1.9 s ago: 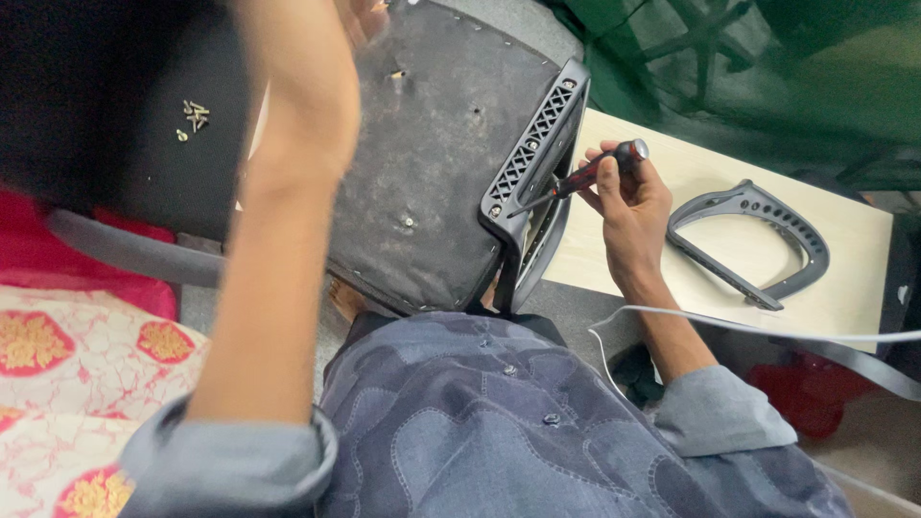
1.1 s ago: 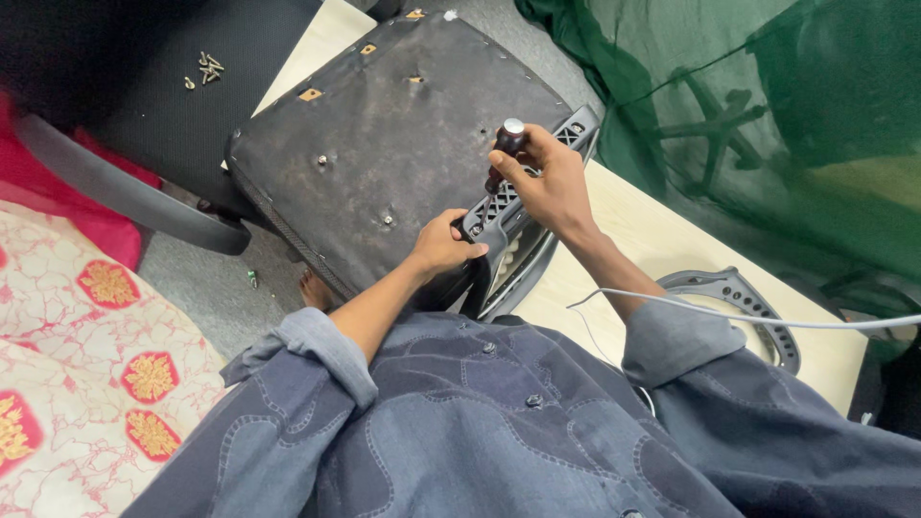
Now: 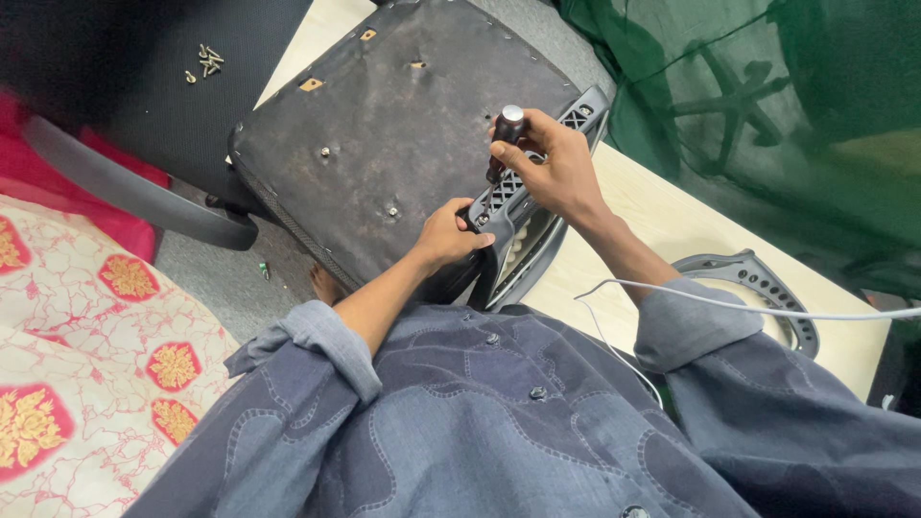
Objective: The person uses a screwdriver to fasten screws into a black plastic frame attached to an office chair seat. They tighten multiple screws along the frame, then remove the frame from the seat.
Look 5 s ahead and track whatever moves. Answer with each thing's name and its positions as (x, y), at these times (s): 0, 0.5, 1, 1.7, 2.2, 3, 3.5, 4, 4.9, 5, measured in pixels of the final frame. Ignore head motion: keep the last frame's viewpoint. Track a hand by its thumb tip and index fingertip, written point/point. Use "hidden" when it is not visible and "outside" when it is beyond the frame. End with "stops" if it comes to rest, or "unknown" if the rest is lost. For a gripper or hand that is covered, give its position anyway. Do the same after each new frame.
dark red-handled screwdriver: (501, 148) (502, 152) (502, 150) (483, 162) (471, 163) (494, 170) (486, 177) (480, 173) (496, 165) (495, 160)
left hand: (490, 242)/(471, 204) (490, 241)/(471, 203) (490, 242)/(470, 204) (489, 243)/(468, 201) (485, 203)/(483, 196) (503, 238)/(484, 195) (508, 286)/(466, 210) (507, 284)/(465, 209) (519, 247)/(476, 210) (521, 246)/(477, 211)
right hand: (494, 146)/(499, 122) (496, 149)/(500, 127) (495, 147)/(499, 124) (476, 154)/(474, 137) (473, 171)/(464, 159) (463, 121)/(488, 159) (443, 152)/(478, 170) (452, 159)/(463, 165) (465, 143)/(490, 170) (462, 142)/(487, 168)

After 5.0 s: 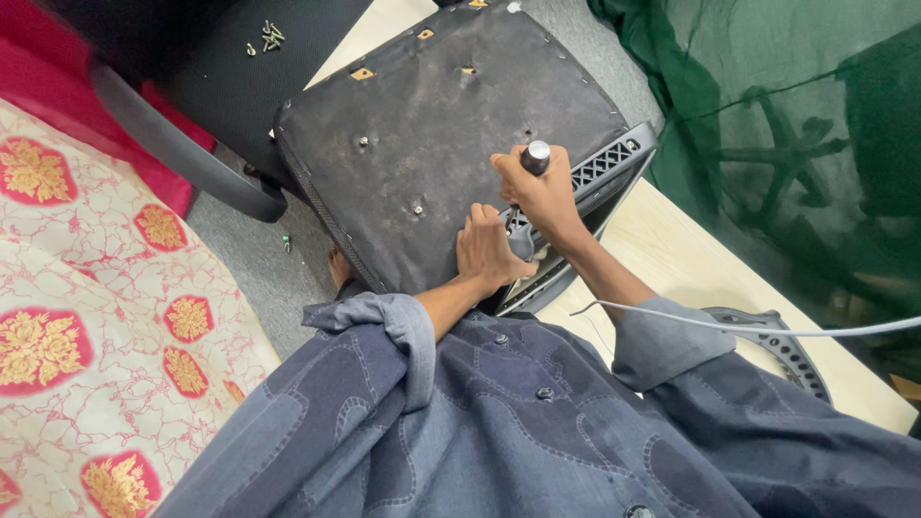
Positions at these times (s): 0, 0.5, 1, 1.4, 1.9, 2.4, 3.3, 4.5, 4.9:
dark red-handled screwdriver: (524, 178) (523, 175) (529, 176) (517, 172) (489, 170) (479, 158) (471, 158) (478, 178) (484, 177)
black chair seat with attached armrest: (448, 150) (451, 152) (458, 147) (451, 144) (445, 152) (422, 134) (419, 136) (434, 156) (441, 154)
left hand: (533, 265)/(496, 224) (527, 273)/(490, 225) (524, 273)/(492, 218) (464, 232)/(465, 278) (424, 241)/(452, 265) (465, 252)/(456, 273) (417, 223)/(417, 267) (411, 243)/(408, 270) (425, 242)/(446, 266)
right hand: (495, 156)/(515, 185) (494, 160)/(522, 180) (503, 143)/(518, 176) (488, 140)/(504, 176) (491, 102)/(477, 155) (486, 114)/(474, 126) (480, 106)/(464, 136) (489, 127)/(475, 157) (482, 133)/(476, 130)

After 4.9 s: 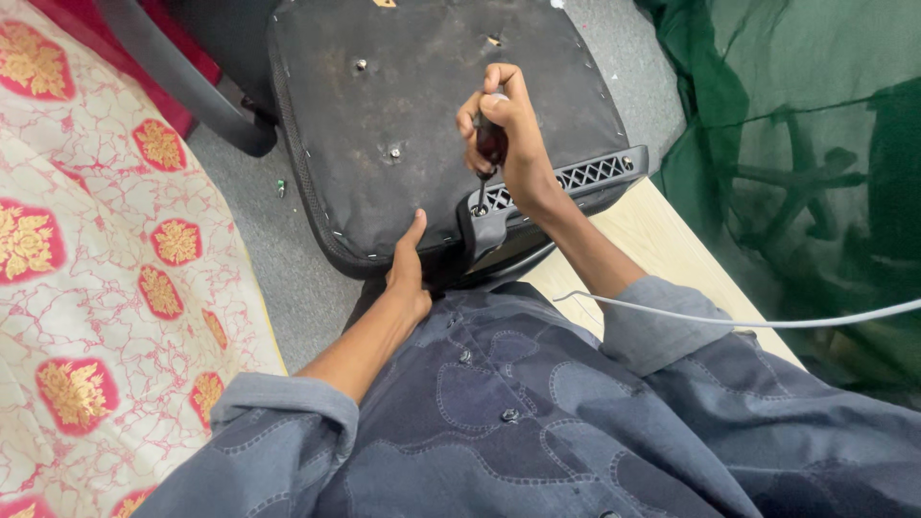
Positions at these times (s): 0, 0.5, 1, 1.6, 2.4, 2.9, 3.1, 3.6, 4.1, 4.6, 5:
dark red-handled screwdriver: (489, 150) (509, 152) (510, 155) (499, 142) (501, 145) (494, 151) (493, 144) (474, 138) (490, 150) (477, 152) (491, 146)
left hand: (419, 210)/(438, 240) (416, 212)/(427, 245) stops
right hand: (495, 101)/(489, 98) (537, 110)/(514, 122) (493, 153)/(507, 129) (488, 149)/(503, 110) (501, 125)/(496, 118) (480, 126)/(497, 148) (480, 131)/(496, 147) (460, 120)/(459, 115) (464, 107)/(486, 138) (451, 122)/(470, 131) (446, 96)/(479, 145)

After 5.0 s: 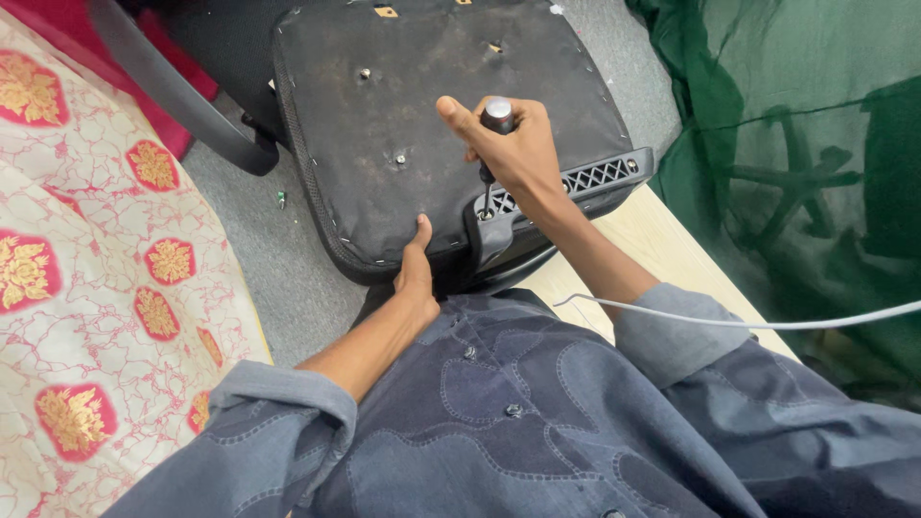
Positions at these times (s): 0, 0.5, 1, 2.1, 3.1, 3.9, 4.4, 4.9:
dark red-handled screwdriver: (491, 152) (498, 163) (491, 169) (511, 159) (503, 155) (508, 151) (502, 154) (512, 159)
left hand: (423, 214)/(426, 253) (422, 225)/(438, 264) (426, 225)/(443, 259) (427, 225)/(446, 260) (422, 222)/(442, 258) stops
right hand: (445, 105)/(478, 151) (466, 133)/(499, 160) (462, 147)/(496, 173) (521, 107)/(513, 139) (492, 162)/(487, 129) (507, 152)/(502, 118) (499, 154)/(505, 111) (498, 142)/(511, 128)

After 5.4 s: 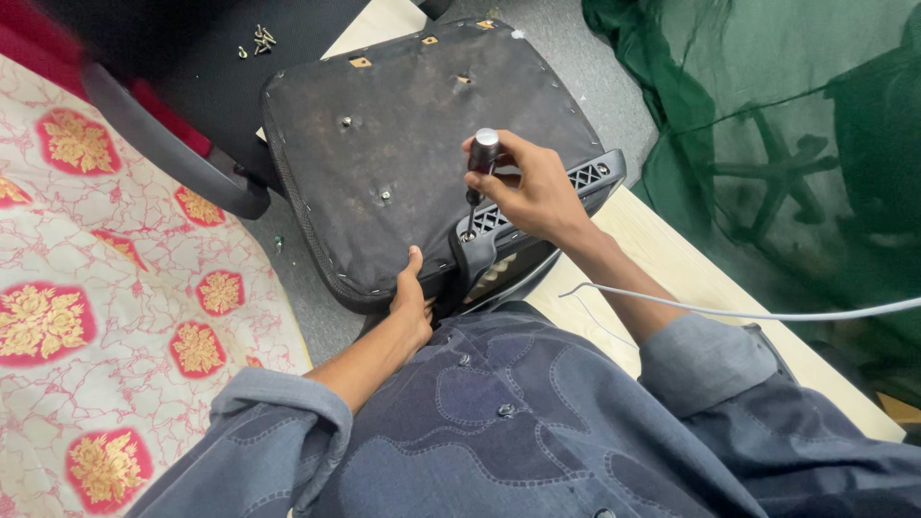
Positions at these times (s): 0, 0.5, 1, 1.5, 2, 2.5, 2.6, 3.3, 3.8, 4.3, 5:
right hand: (469, 182)/(470, 149) (473, 165)/(473, 156) (466, 153)/(471, 144) (467, 162)/(488, 149) (472, 169)/(478, 147) (477, 175)/(468, 156) (476, 173)/(474, 156) (442, 145)/(462, 139) (451, 168)/(483, 153) (462, 175)/(464, 144) (458, 185)/(460, 171)

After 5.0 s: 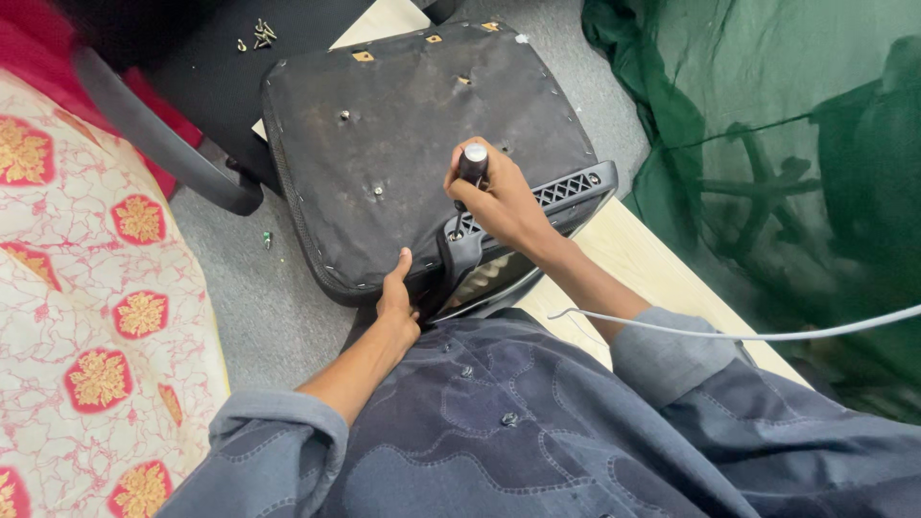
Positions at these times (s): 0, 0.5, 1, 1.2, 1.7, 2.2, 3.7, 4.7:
dark red-handled screwdriver: (465, 187) (462, 177) (463, 179) (472, 176) (483, 164) (486, 184) (496, 170) (490, 169)
left hand: (405, 251)/(419, 278) (357, 262)/(397, 269) (335, 262)/(379, 264) (346, 250)/(375, 256) (352, 246)/(386, 246) (353, 252)/(389, 257) (354, 246)/(392, 262) (349, 244)/(393, 258)
right hand: (453, 187)/(456, 174) (447, 174)/(451, 165) (450, 176)/(453, 166) (458, 172)/(463, 161) (479, 115)/(473, 143) (493, 139)/(481, 172) (475, 171)/(489, 146) (481, 175)/(483, 134)

